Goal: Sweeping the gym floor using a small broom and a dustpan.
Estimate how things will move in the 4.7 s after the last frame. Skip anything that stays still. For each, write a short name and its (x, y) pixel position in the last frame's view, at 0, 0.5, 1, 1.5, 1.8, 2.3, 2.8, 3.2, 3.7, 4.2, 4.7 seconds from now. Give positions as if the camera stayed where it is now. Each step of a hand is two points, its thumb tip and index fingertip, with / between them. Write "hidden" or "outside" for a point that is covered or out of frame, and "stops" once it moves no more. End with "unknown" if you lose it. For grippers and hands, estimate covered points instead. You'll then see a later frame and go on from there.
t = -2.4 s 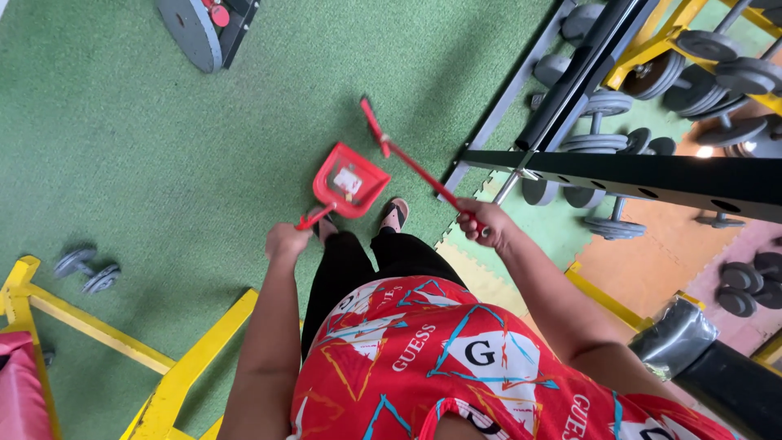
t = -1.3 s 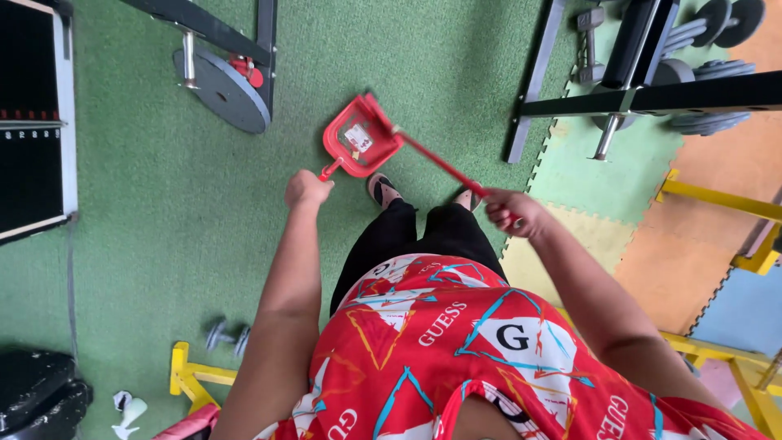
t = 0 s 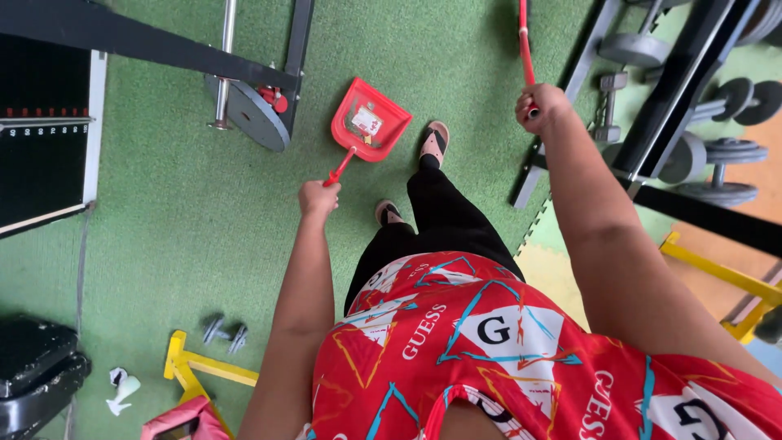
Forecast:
red long-handled dustpan: (368, 122) (368, 102) (364, 90) (362, 90) (364, 73) (366, 58) (354, 45) (367, 42) outside outside outside
small red broom: (525, 51) (434, 95) (466, 4) (439, 23) outside (430, 82) (464, 94) (426, 79) (517, 33) outside outside
left hand: (338, 183)/(336, 190) (342, 163)/(338, 169) (345, 161)/(343, 170) (335, 157)/(333, 168) (337, 142)/(334, 152) (326, 101)/(321, 113) (301, 71)/(293, 77) (295, 56)/(285, 56) outside outside outside
right hand: (520, 88)/(528, 93) (499, 117)/(484, 111) (476, 63)/(478, 64) (518, 56)/(499, 48) (522, 20)/(523, 27) (490, 147)/(479, 133) (435, 140)/(428, 141) (450, 157)/(447, 143) (482, 80)/(475, 82) (569, 54)/(562, 44) (466, 33)/(471, 23)

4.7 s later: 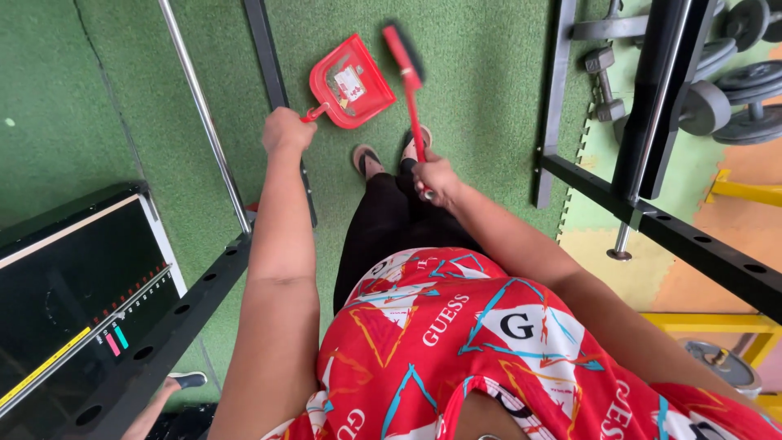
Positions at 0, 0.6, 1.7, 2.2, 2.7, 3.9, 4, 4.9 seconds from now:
red long-handled dustpan: (351, 84) (329, 21) outside (260, 1) (274, 14) (306, 74) (309, 79) (343, 165)
small red broom: (412, 100) (527, 30) (387, 21) (423, 9) (373, 44) (356, 105) (375, 109) (387, 178)
left hand: (311, 126)/(301, 126) (269, 71)/(261, 66) (213, 36)/(204, 36) (211, 59)/(208, 61) (230, 65)/(227, 70) (276, 119)/(273, 125) (280, 125)/(276, 131) (320, 211)/(314, 209)
right hand: (418, 166)/(420, 145) (519, 82)/(528, 80) (371, 95)/(373, 85) (457, 91)/(457, 76) (364, 107)/(365, 108) (417, 164)/(411, 144) (442, 175)/(434, 153) (444, 209)/(438, 199)

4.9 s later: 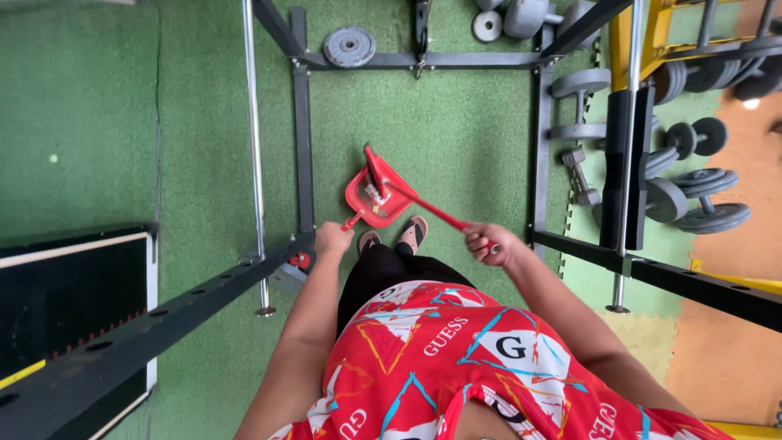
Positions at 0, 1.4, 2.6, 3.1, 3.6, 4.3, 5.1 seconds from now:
red long-handled dustpan: (376, 194) (346, 287) (342, 367) (328, 394) outside outside outside
small red broom: (418, 202) (411, 200) (371, 350) (385, 289) (339, 380) (231, 438) outside
left hand: (350, 232)/(344, 233) (345, 324)/(336, 328) (361, 403)/(358, 409) outside outside outside outside
right hand: (468, 230)/(461, 223) (417, 228)/(422, 230) (413, 360)/(409, 355) (427, 293)/(428, 290) (369, 401)/(370, 402) outside/(283, 434) outside

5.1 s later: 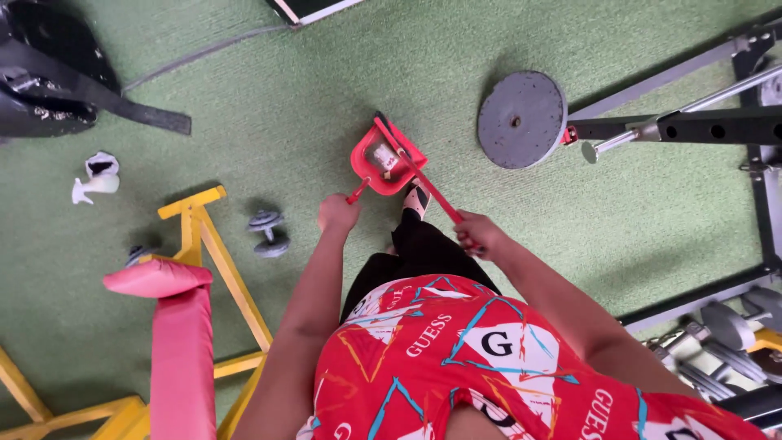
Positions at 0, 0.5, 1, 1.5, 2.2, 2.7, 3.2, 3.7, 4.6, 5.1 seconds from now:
red long-handled dustpan: (386, 158) (360, 118) (322, 66) (279, 43) outside outside outside outside outside outside
small red broom: (422, 178) (439, 155) (426, 67) (319, 94) outside outside outside outside outside outside
left hand: (354, 203)/(350, 203) (334, 144)/(322, 132) (264, 97)/(259, 94) (227, 82)/(226, 82) (286, 33)/(277, 38) (334, 5)/(325, 15) (338, 27)/(323, 38) (352, 23)/(333, 30) outside outside
right hand: (456, 229)/(455, 210) (428, 202)/(433, 204) (428, 136)/(430, 128) (322, 142)/(326, 129) outside/(518, 3) (443, 44)/(447, 45) (561, 10)/(562, 8) (455, 40)/(460, 45) (663, 1)/(668, 4) (572, 28)/(572, 31)

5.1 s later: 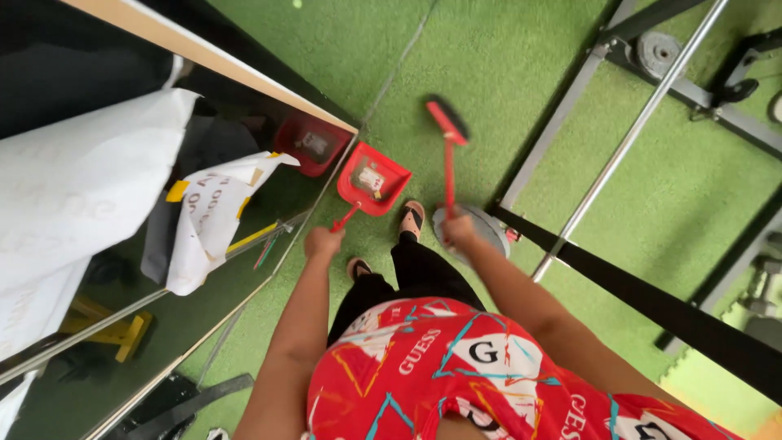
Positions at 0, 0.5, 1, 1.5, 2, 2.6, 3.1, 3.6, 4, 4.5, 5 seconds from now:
red long-handled dustpan: (371, 181) (383, 170) (390, 162) (430, 91) (427, 69) (428, 49) (424, 40) (447, 12) outside outside (430, 7)
small red broom: (448, 161) (485, 147) (429, 185) (485, 119) (569, 67) (529, 34) (490, 41) outside outside outside outside
left hand: (344, 230)/(333, 242) (343, 222)/(332, 224) (356, 204)/(343, 204) (376, 156)/(367, 159) (383, 104)/(369, 107) (377, 78)/(365, 83) (383, 86)/(371, 95) (409, 64)/(391, 76) (452, 11)/(435, 28) (431, 59)/(423, 75) (430, 75)/(425, 94)
right hand: (443, 223)/(445, 220) (508, 211)/(505, 193) (446, 223)/(445, 214) (494, 203)/(504, 181) (548, 118)/(552, 116) (556, 115)/(552, 98) (479, 98)/(484, 92) outside (564, 36)/(568, 30) outside (532, 7)/(525, 2)

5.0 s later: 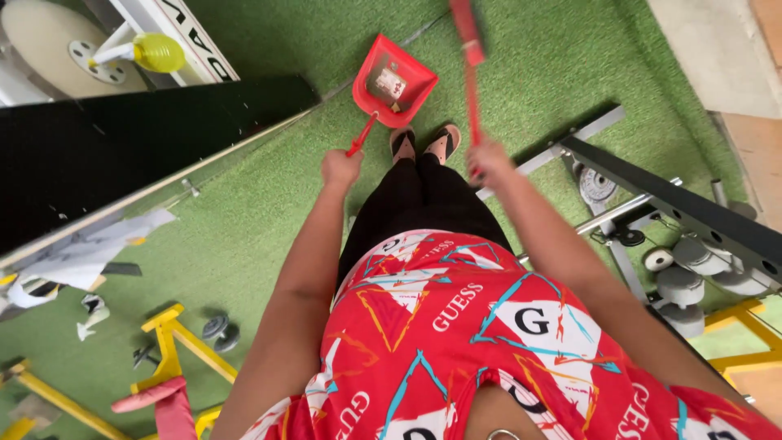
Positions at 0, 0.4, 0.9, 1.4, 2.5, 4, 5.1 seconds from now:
red long-handled dustpan: (392, 83) (379, 79) (375, 78) outside outside outside outside
small red broom: (472, 78) (461, 46) (394, 104) (554, 28) outside outside outside
left hand: (361, 151)/(352, 163) (367, 140)/(363, 155) (358, 141)/(356, 153) (313, 52)/(309, 61) outside outside outside
right hand: (470, 150)/(471, 137) (501, 133)/(505, 107) (424, 168)/(427, 144) (553, 87)/(555, 83) outside outside outside

